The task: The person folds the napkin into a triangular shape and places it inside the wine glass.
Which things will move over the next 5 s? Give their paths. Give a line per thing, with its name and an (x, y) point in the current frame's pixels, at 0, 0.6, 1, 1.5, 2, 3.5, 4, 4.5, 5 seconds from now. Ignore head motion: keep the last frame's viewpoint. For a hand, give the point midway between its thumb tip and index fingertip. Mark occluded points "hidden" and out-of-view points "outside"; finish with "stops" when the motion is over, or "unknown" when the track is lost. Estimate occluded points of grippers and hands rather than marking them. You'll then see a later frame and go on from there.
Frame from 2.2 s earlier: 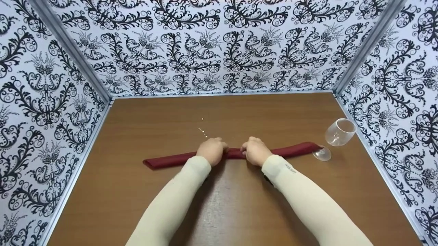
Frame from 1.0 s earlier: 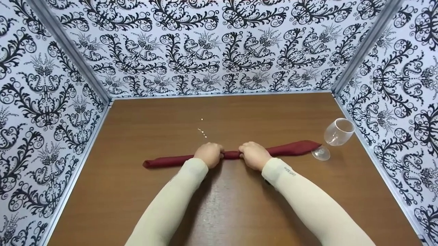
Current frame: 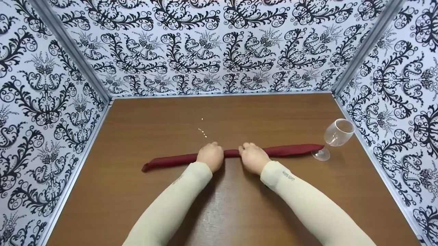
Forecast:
left hand: (219, 156) (212, 157) (216, 163) (216, 160) (217, 159) (215, 146) (221, 147) (224, 149) (226, 150)
right hand: (244, 154) (251, 156) (254, 159) (257, 158) (254, 157) (246, 151) (240, 153) stops

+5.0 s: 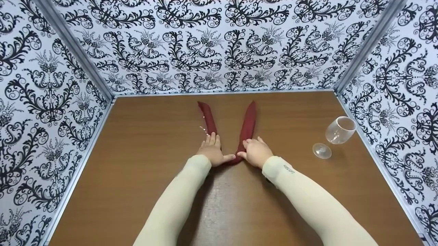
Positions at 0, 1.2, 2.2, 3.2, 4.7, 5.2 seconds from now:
dark red cloth napkin: (230, 146) (228, 131) (227, 130) hidden (225, 130) (225, 130)
left hand: (227, 147) (237, 151) (238, 153) unknown
right hand: (242, 150) (239, 155) (235, 156) (281, 144) (341, 131) (342, 130)

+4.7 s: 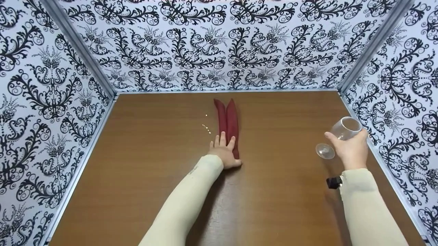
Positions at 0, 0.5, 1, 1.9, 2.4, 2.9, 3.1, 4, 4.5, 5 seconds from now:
clear wine glass: (340, 136) (341, 136) (340, 136) (325, 130) (305, 124) (280, 121) (271, 121) (254, 124) stops
right hand: (346, 131) (347, 131) (345, 130) (330, 125) (309, 120) (282, 118) (273, 118) (256, 121) stops

